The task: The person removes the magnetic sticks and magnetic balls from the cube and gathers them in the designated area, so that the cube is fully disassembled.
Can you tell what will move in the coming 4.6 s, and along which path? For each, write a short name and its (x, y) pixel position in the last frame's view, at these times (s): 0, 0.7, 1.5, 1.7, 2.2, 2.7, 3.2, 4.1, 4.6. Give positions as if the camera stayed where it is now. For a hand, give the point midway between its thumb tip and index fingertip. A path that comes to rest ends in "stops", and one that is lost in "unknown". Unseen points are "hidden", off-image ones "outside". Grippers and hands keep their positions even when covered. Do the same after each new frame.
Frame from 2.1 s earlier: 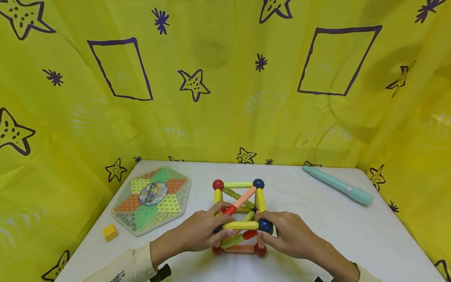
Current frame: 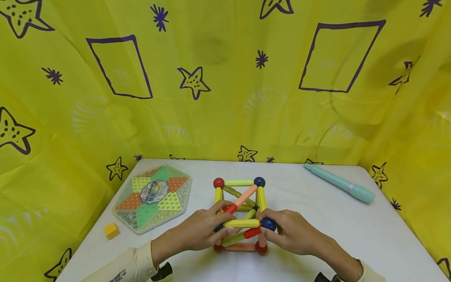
blue magnetic ball: (268, 224) (270, 224) (283, 221) (292, 213) (308, 188) (299, 194) (290, 196) stops
short red magnetic stick: (252, 233) (255, 235) (266, 231) (275, 223) (312, 206) (310, 197) (298, 197) (301, 207) (289, 222)
right hand: (264, 228) (263, 227) (278, 218) (292, 214) (307, 186) (298, 194) (291, 199) (297, 206) (288, 228)

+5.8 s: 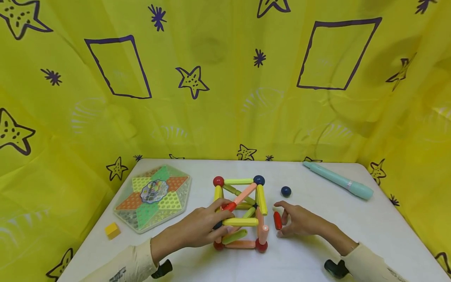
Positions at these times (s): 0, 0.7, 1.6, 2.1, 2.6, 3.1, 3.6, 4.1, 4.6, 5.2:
long peach magnetic stick: (264, 235) (263, 239) (267, 240) (276, 239) (282, 262) (282, 271) stops
long yellow magnetic stick: (262, 200) (262, 200) (262, 200) (262, 200) (262, 200) (262, 200) (262, 200) (262, 200) (262, 200) (270, 192)
right hand: (280, 222) (264, 248) (268, 249) (277, 250) (278, 256) (279, 270) (282, 265) (285, 244) (272, 186) (269, 189)

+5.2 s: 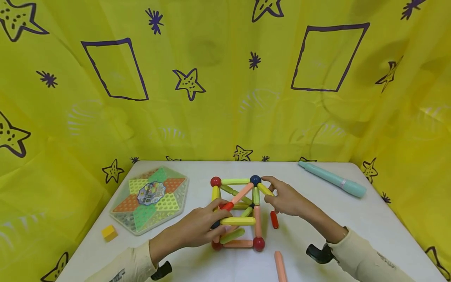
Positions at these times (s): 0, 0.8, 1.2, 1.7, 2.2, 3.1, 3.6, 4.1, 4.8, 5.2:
long yellow magnetic stick: (266, 191) (268, 186) (270, 187) (287, 199) (302, 229) (300, 269) (292, 268) (288, 269) stops
right hand: (266, 189) (263, 187) (265, 187) (279, 186) (289, 222) (295, 261) (289, 261) (288, 257) (254, 225) (242, 227)

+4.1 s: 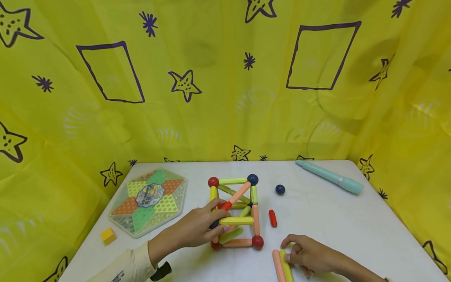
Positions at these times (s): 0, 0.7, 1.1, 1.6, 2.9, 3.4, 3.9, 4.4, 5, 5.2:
long yellow magnetic stick: (236, 221) (236, 221) (236, 221) (235, 220) (231, 221) (230, 221) (254, 219) (294, 230) (306, 256) (305, 261)
left hand: (235, 225) (234, 225) (234, 224) (233, 222) (225, 181) stops
right hand: (286, 255) (252, 224) (240, 226) (238, 227) (223, 230) (224, 230) (248, 227) (285, 219) (299, 248) (298, 253)

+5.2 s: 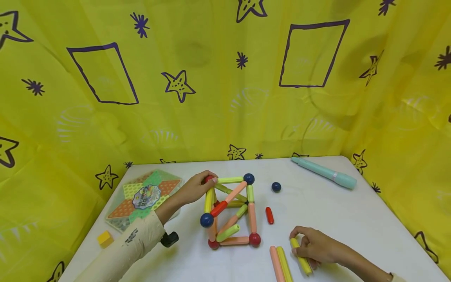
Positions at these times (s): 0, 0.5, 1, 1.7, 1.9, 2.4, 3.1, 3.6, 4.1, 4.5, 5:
long yellow magnetic stick: (301, 256) (293, 261) (289, 262) stops
light green magnetic stick: (228, 233) (228, 233) (228, 233) (228, 233) (228, 233) (225, 232) (224, 234) (225, 237) (231, 236) (260, 223) (304, 240)
right hand: (295, 248) (290, 253) (289, 254) (267, 231) (252, 229) (224, 237) (221, 241) (222, 242) (232, 238) (265, 226) (298, 236)

